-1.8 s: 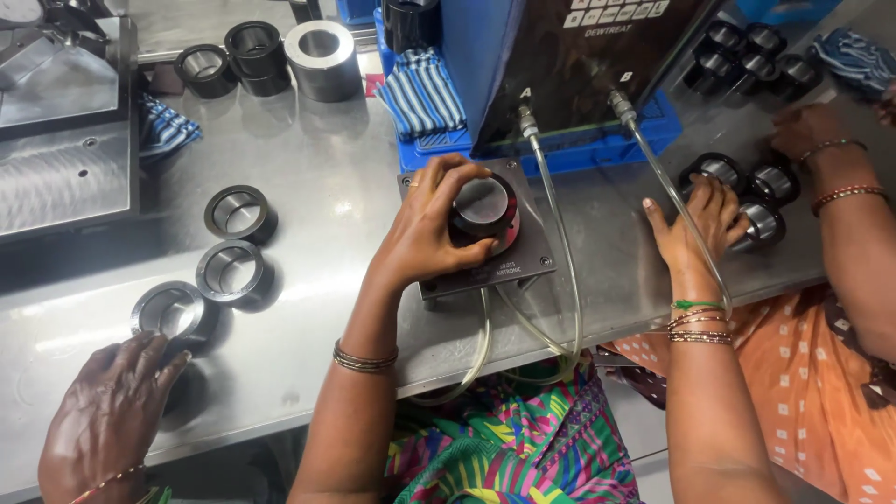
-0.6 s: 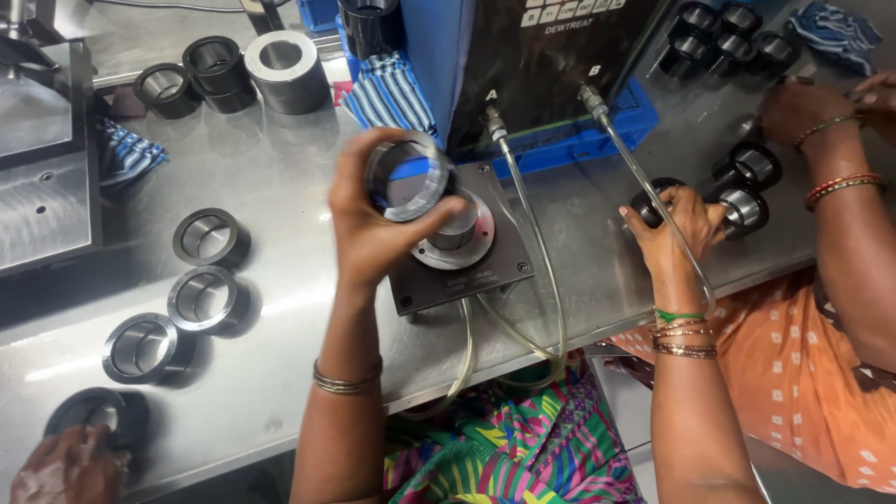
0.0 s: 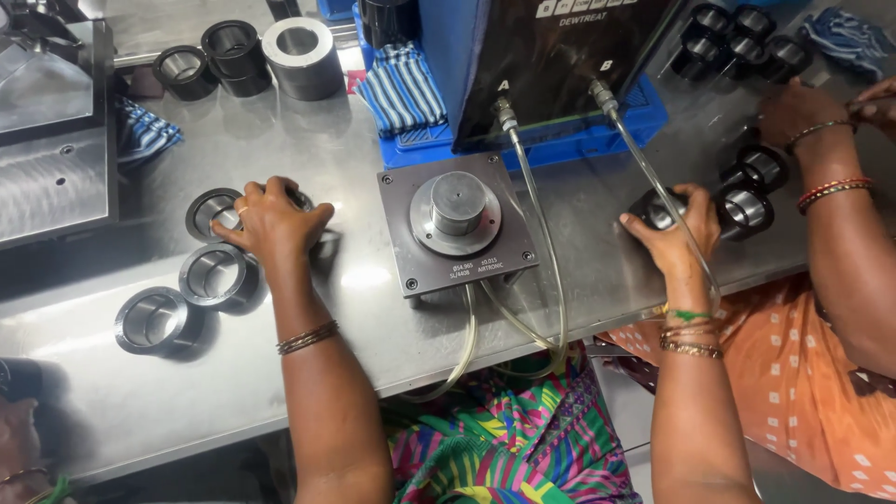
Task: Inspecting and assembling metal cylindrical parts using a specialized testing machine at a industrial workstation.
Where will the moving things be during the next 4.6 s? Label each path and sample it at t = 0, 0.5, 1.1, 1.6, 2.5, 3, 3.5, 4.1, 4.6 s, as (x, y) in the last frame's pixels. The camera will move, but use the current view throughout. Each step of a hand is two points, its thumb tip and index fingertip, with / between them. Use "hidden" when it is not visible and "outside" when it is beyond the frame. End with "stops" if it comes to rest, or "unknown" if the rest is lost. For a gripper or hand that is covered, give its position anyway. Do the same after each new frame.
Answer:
black metal flanged bushing: (291, 210) (267, 259) stops
black metal flanged bushing: (658, 213) (576, 215) (442, 203) (456, 202) (465, 209) (470, 206) (468, 207) (313, 186) (276, 222)
black metal flanged bushing: (745, 210) (745, 210) (745, 210) (745, 210) (745, 210) (707, 215) (692, 219) (646, 223) (599, 241)
left hand: (326, 212)/(293, 190) (334, 177)/(320, 175) (345, 173)/(329, 169) (495, 254)/(457, 158) (494, 250)/(470, 169) (498, 203)/(458, 130) (493, 247)/(470, 166) (349, 205)/(299, 164) (313, 236)/(265, 200)
right hand: (623, 219)/(680, 191) (561, 234)/(590, 202) (426, 247)/(452, 171) (628, 213)/(661, 196) (661, 208)/(717, 193) (662, 212)/(698, 197) (661, 217)/(697, 202) (610, 235)/(662, 197) (592, 246)/(620, 212)

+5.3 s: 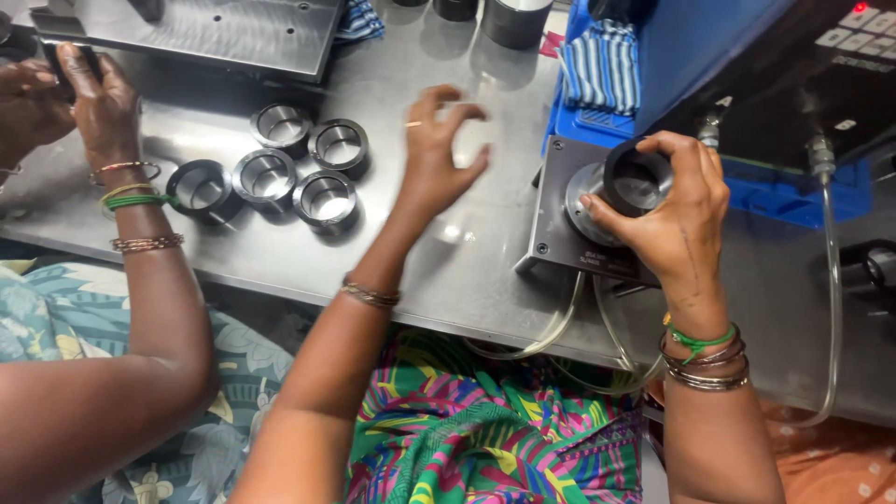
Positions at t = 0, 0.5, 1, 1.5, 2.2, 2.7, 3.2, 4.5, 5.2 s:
black metal flanged bushing: (637, 178) (637, 191) (677, 186) (707, 200) (719, 204) (756, 202) (557, 98) (448, 204) (448, 204)
black metal flanged bushing: (868, 269) (868, 269) (868, 269) (868, 269) (820, 283) (792, 279) (789, 287) (646, 197) (659, 205)
black metal flanged bushing: outside outside outside outside outside outside outside outside (823, 289)
left hand: (486, 149)/(478, 119) (627, 130)/(620, 123) (654, 247)/(664, 160) (655, 257)/(685, 179) (661, 256)/(687, 175) (679, 247)/(706, 168) (558, 127)/(532, 64) (630, 172)/(616, 123) (652, 273)/(676, 176)
right hand: (588, 198)/(646, 157) (587, 220)/(653, 156) (778, 258)/(795, 261) (784, 281)/(854, 281) (762, 275)/(844, 271) (732, 276)/(827, 260) (748, 279)/(805, 271) (726, 222)/(774, 202) (787, 283)/(858, 291)

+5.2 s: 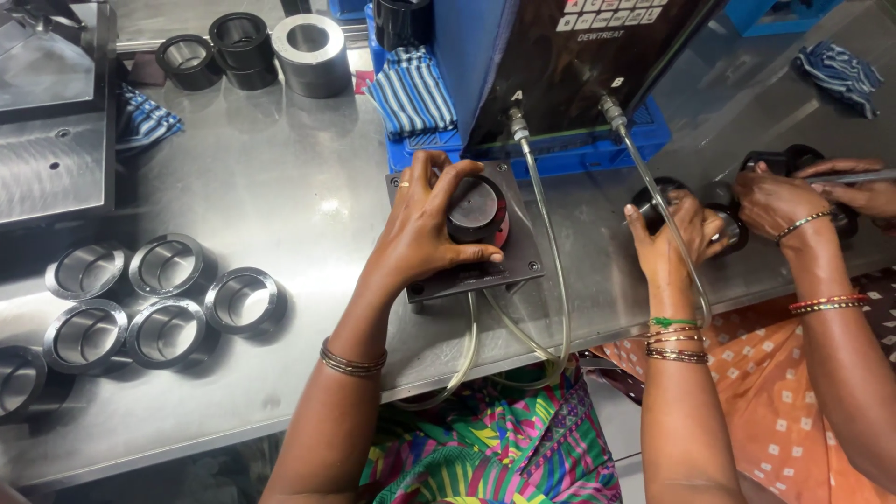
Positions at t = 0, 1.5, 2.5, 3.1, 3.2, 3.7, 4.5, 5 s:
black metal flanged bushing: (473, 206) (265, 216) (212, 267) stops
black metal flanged bushing: (655, 204) (626, 229) (460, 195) (470, 202) (470, 203) (471, 201) (485, 191) (320, 170)
black metal flanged bushing: (722, 230) (722, 230) (722, 230) (722, 230) (722, 230) (712, 228) (714, 230) (671, 243)
left hand: (501, 262)/(481, 173) (293, 198)/(264, 194) (345, 165)/(328, 174) (502, 253)/(466, 153) (497, 243)/(465, 155) (500, 246)/(469, 161) (511, 230)/(488, 155) (360, 172)/(309, 139)
right hand: (625, 213)/(673, 198) (604, 235)/(638, 216) (436, 232)/(465, 168) (622, 234)/(656, 214) (643, 235)/(688, 219) (647, 239)/(695, 219) (648, 243)/(686, 223) (635, 247)/(686, 224)

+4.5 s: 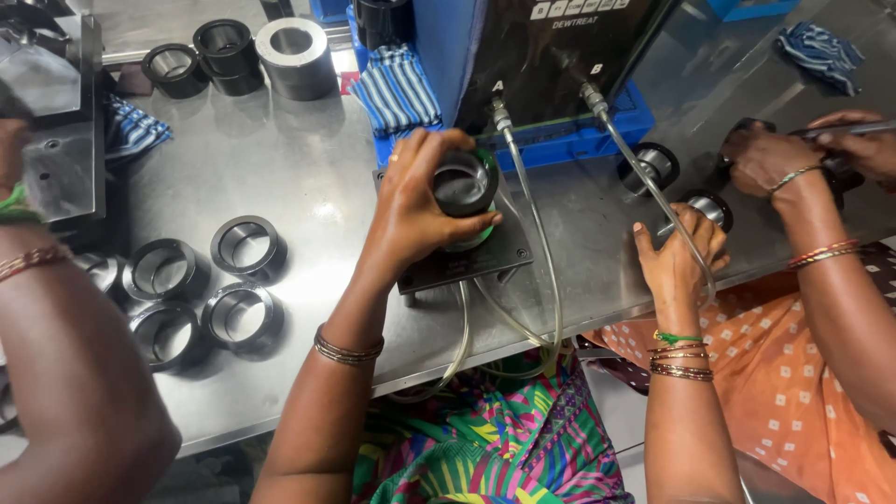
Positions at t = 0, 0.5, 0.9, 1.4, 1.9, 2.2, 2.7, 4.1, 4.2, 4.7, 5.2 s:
black metal flanged bushing: (463, 182) (301, 170) (248, 192) (246, 216) (258, 250) stops
black metal flanged bushing: (700, 214) (656, 230) (648, 236) (495, 204) (427, 183) (424, 183) (418, 191) (448, 197) (449, 198) (450, 175) (296, 181)
black metal flanged bushing: (648, 168) (648, 168) (648, 168) (648, 168) (648, 168) (648, 168) (648, 168) (648, 168) (648, 168) (608, 177) (582, 200)
left hand: (493, 220)/(466, 147) (344, 170)/(291, 140) (288, 192)/(241, 175) (266, 194)/(235, 187) (312, 165)/(302, 169) (321, 156)/(311, 163) (332, 158)/(317, 152) (472, 244)/(449, 163) (472, 242)/(459, 165) (488, 221)/(451, 124) (330, 181)/(278, 152)
right hand: (636, 230)/(672, 209) (623, 235)/(672, 209) (615, 239)/(657, 217) (464, 229)/(498, 174) (411, 213)/(433, 157) (412, 217)/(423, 146) (407, 226)/(421, 145) (581, 211)/(614, 179) (581, 211)/(614, 179) (583, 209)/(614, 179) (568, 213)/(612, 181)

